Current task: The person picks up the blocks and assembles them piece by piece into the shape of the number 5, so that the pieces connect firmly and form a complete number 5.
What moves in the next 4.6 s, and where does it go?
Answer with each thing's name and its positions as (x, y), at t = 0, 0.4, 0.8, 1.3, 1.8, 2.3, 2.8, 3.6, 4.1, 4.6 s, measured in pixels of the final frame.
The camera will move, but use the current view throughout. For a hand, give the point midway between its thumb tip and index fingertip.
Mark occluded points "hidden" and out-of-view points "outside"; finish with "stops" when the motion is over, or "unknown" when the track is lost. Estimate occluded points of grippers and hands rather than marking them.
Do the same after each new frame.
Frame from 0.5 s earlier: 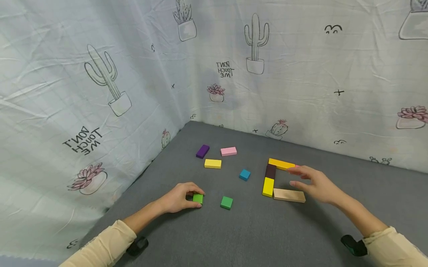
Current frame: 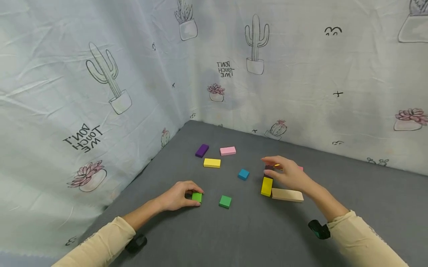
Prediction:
small blue block: (243, 174) (243, 174) (243, 174) (242, 174) (245, 169) (260, 171) (282, 171) (308, 181) (312, 191) (313, 198)
right hand: (263, 168) (248, 166) (238, 170) (237, 173) (241, 169) (258, 170) (280, 171) (305, 179) (307, 189) (309, 201)

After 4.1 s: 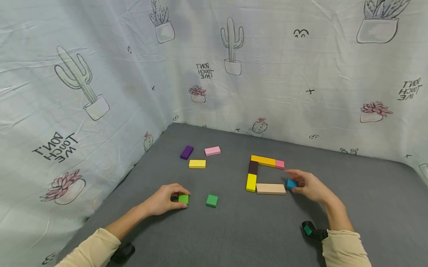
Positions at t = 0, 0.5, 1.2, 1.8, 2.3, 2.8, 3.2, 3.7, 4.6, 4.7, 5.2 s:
small blue block: (292, 184) (292, 191) (291, 192) stops
right hand: (287, 182) (289, 194) (287, 194) (287, 194) (288, 191) (288, 174) (282, 159) (268, 146) (229, 141) (226, 141) (218, 143)

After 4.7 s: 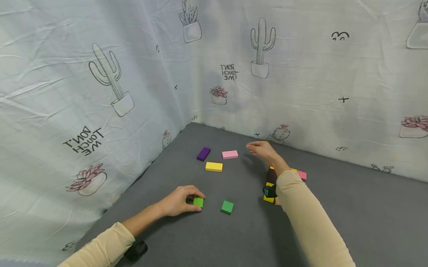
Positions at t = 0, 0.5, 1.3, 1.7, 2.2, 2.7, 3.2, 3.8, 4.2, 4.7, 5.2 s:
light pink rectangular block: (230, 154) (230, 154) (226, 157) (225, 157) (225, 157) (230, 152) (239, 155) (248, 166) (252, 174) (267, 176) (291, 182)
right hand: (246, 146) (237, 146) (227, 152) (223, 157) (222, 157) (228, 152) (237, 153) (244, 165) (249, 173) (266, 174) (289, 179)

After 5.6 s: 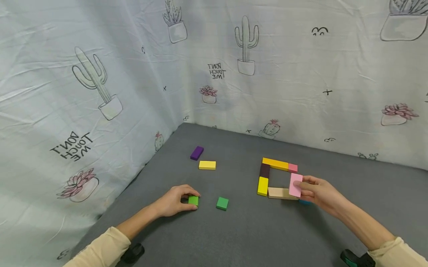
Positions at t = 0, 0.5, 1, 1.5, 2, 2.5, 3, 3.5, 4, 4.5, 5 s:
light pink rectangular block: (296, 185) (306, 203) (305, 212) stops
right hand: (295, 183) (306, 203) (306, 214) (306, 213) (305, 213) (307, 212) (309, 211) (309, 210) (311, 206) (314, 204) (317, 184)

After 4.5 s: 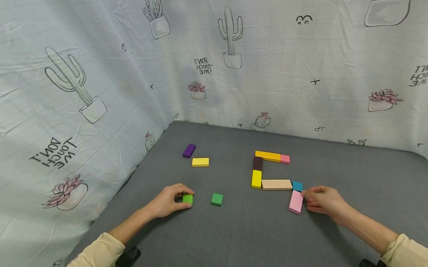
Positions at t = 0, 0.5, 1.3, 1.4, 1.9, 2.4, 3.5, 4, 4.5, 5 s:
right hand: (306, 194) (307, 174) (265, 151) (261, 149) (239, 143) (221, 143) (197, 159) (195, 163) (196, 164) (204, 160)

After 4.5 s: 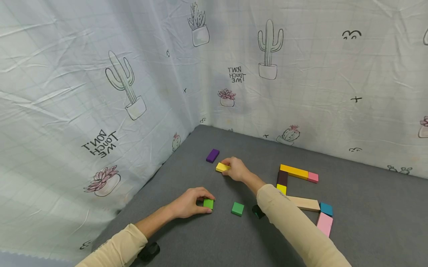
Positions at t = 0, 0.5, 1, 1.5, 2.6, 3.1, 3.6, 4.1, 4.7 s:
pale yellow rectangular block: (223, 168) (232, 166) (248, 169) (266, 180) (297, 218) (307, 240) (315, 240) stops
right hand: (219, 169) (228, 166) (245, 167) (267, 176) (292, 213) (310, 238) (317, 242) (318, 246) (322, 249)

